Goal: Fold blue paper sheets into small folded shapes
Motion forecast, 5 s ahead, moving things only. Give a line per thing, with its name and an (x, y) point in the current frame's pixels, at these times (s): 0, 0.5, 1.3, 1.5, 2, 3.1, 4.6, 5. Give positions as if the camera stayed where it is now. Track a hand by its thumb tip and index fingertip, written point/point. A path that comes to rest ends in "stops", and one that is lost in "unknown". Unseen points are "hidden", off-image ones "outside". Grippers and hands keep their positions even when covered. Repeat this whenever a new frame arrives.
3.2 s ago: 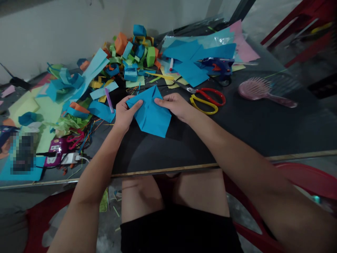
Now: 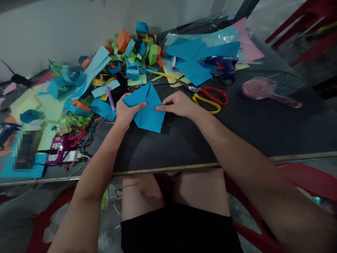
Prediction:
folded blue paper: (147, 108) (148, 108) (156, 103) (155, 102) (154, 102) (155, 97) stops
left hand: (147, 103)/(134, 99) (146, 103)/(133, 96) (153, 115)/(153, 115) (152, 112)/(151, 115) (151, 108)/(148, 113) (149, 107)/(147, 109) stops
right hand: (152, 110)/(164, 113) (153, 109)/(161, 113) (162, 108)/(163, 106) (162, 108)/(157, 106) (157, 109)/(165, 111) (160, 108)/(161, 108) (158, 102)/(163, 103) (159, 102)/(163, 104)

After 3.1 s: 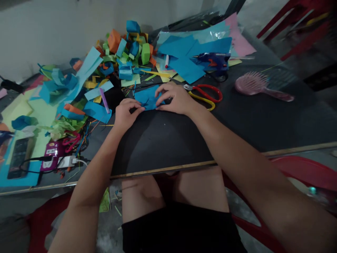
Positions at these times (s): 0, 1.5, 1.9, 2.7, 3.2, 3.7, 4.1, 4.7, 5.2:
folded blue paper: (149, 98) (149, 98) (149, 98) (148, 99) (148, 97) (149, 98) (153, 102) (149, 103) (148, 107)
left hand: (144, 108)/(142, 110) (142, 108)/(140, 111) (142, 109)/(140, 111) (154, 120)/(144, 109) (159, 120)/(150, 105) (161, 122)/(150, 105) (150, 113)/(148, 111) (148, 116)/(154, 114) (144, 109)/(145, 107)
right hand: (155, 109)/(156, 109) (153, 102)/(158, 103) (154, 102)/(158, 104) (154, 102)/(157, 102) (153, 103)/(157, 103) (160, 104)/(170, 93) (159, 97)/(157, 96) (156, 104)/(150, 104) (153, 107)/(148, 106)

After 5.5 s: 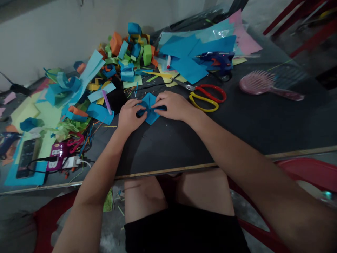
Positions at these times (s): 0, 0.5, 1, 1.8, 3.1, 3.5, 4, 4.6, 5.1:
folded blue paper: (150, 108) (150, 108) (149, 117) (152, 117) (150, 107) (150, 104) (151, 102) (153, 106) (151, 106)
left hand: (145, 112)/(145, 110) (146, 111)/(146, 110) (146, 119)/(141, 105) (148, 119)/(145, 107) (145, 106)/(142, 109) (146, 107)/(145, 105) (144, 108)/(144, 105) (142, 108)/(145, 99) (140, 100)/(141, 100)
right hand: (155, 110)/(151, 109) (154, 110)/(152, 109) (152, 116)/(155, 120) (152, 117)/(146, 101) (148, 114)/(152, 110) (148, 108)/(147, 98) (150, 105)/(151, 102) (153, 103)/(158, 102) (160, 106)/(160, 109)

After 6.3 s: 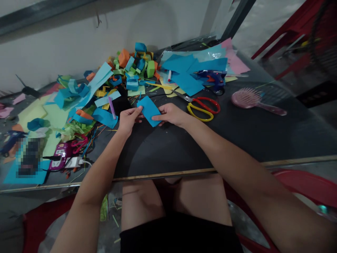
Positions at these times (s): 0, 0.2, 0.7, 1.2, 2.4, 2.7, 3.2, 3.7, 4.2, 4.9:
folded blue paper: (150, 111) (151, 112) (151, 110) (153, 110) (159, 108) (157, 108) (157, 111) (158, 113) (156, 112) (150, 106)
left hand: (144, 105)/(142, 112) (145, 107)/(143, 113) (148, 105)/(144, 110) (150, 104)/(148, 104) (156, 106)/(153, 102) (155, 102)/(154, 102) (154, 99)/(153, 98) (155, 100)/(155, 102) (153, 100)/(154, 99) (144, 95)/(145, 96)
right hand: (149, 122)/(150, 118) (150, 125)/(150, 119) (149, 123)/(152, 119) (155, 100)/(156, 108) (157, 100)/(158, 102) (157, 100)/(156, 100) (155, 101)/(157, 103) (156, 99)/(156, 101) (158, 97)/(156, 100) (153, 103)/(159, 114)

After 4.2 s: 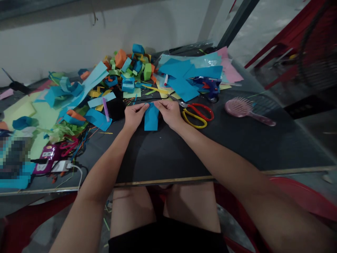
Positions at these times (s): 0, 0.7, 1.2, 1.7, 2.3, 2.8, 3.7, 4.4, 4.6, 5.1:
folded blue paper: (151, 117) (145, 110) (145, 109) (145, 105) (145, 104) (148, 104) (151, 105) (151, 103) (152, 104) (151, 106)
left hand: (149, 104)/(149, 104) (139, 98)/(140, 100) (138, 97)/(137, 99) (146, 99)/(141, 109) (142, 96)/(139, 110) (144, 97)/(141, 111) (147, 99)/(147, 98) (150, 107)/(151, 98) (151, 106)/(151, 99) (151, 104)/(151, 104)
right hand: (153, 101)/(151, 105) (148, 107)/(153, 119) (146, 111)/(151, 120) (145, 113)/(149, 118) (145, 117)/(148, 116) (143, 119)/(147, 121) (149, 107)/(151, 111) (152, 105)/(152, 104) stops

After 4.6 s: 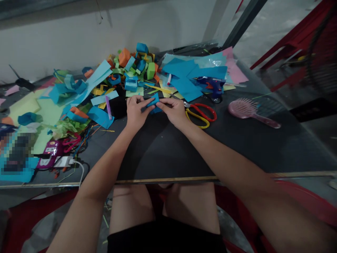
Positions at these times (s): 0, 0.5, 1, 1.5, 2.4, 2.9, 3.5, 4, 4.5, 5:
folded blue paper: (154, 103) (153, 105) (154, 104) (153, 102) (153, 102) (158, 108) (157, 118) (155, 115) (156, 114) (155, 111)
left hand: (153, 105)/(153, 98) (153, 103)/(154, 103) (154, 101)/(153, 101) (160, 110)/(155, 105) (155, 104)/(154, 107) (160, 111)/(158, 115) (160, 107)/(154, 117) (156, 103)/(151, 119) (157, 103)/(148, 120) (155, 101)/(150, 115)
right hand: (155, 103)/(155, 103) (154, 104)/(154, 103) (156, 100)/(156, 103) (157, 98)/(157, 101) (153, 107)/(158, 113) (152, 105)/(160, 119) (154, 108)/(161, 124) (156, 106)/(159, 123) (156, 103)/(158, 115) (157, 98)/(160, 114)

